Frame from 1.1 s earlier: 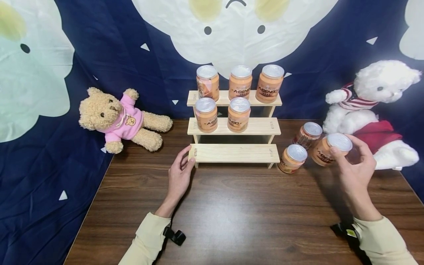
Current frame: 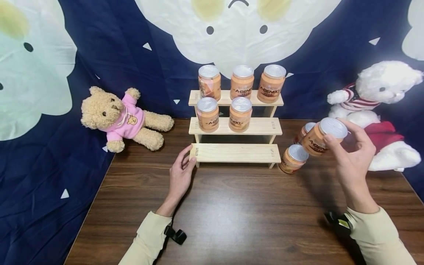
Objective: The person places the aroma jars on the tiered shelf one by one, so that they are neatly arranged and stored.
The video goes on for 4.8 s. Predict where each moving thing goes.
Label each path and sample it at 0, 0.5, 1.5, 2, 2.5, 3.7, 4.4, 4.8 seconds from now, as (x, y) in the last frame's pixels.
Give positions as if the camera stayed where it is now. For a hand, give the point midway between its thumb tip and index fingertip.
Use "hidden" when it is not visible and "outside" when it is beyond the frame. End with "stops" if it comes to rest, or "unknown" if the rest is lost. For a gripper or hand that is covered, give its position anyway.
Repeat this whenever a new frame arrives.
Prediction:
large orange aroma jar: (323, 137) (309, 128) (278, 124) (273, 118) (273, 116) stops
right hand: (327, 127) (312, 118) (277, 113) (272, 108) (271, 105) (269, 106) (281, 117) (288, 129)

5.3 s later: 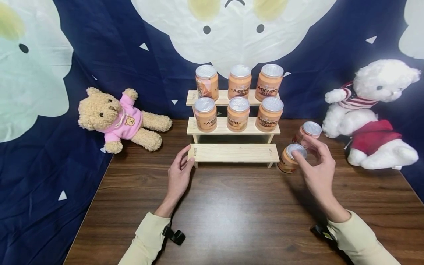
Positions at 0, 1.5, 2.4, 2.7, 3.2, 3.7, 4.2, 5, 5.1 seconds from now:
small orange aroma jar: (291, 158) (292, 158) (292, 158) (292, 159) (301, 155) (285, 153) (262, 153) (234, 151) (231, 151)
right hand: (295, 144) (290, 152) (289, 152) (290, 153) (300, 147) (283, 146) (257, 146) (226, 144) (223, 144)

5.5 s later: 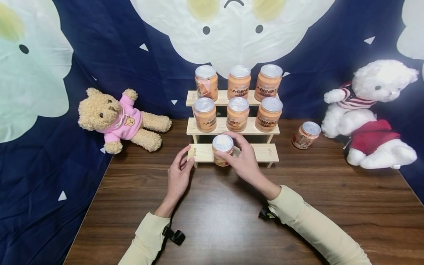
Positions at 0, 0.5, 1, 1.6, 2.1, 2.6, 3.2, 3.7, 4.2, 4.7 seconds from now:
small orange aroma jar: (223, 150) (216, 147) stops
right hand: (213, 144) (208, 140) (208, 139) (207, 139) (209, 139) (218, 139) (243, 137) (272, 128) (292, 123) (302, 123)

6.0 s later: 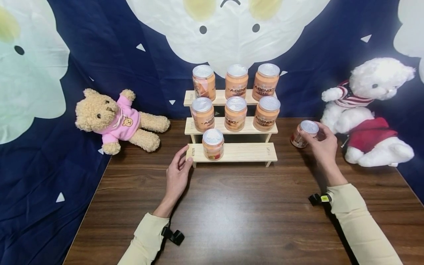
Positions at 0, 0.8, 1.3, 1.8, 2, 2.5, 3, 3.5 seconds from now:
small reddish-brown aroma jar: (304, 134) (301, 136) (299, 133) (284, 139) (275, 142) (261, 147) (256, 145) (251, 144)
right hand: (303, 127) (301, 128) (297, 125) (281, 132) (273, 135) (256, 141) (251, 138) (246, 136)

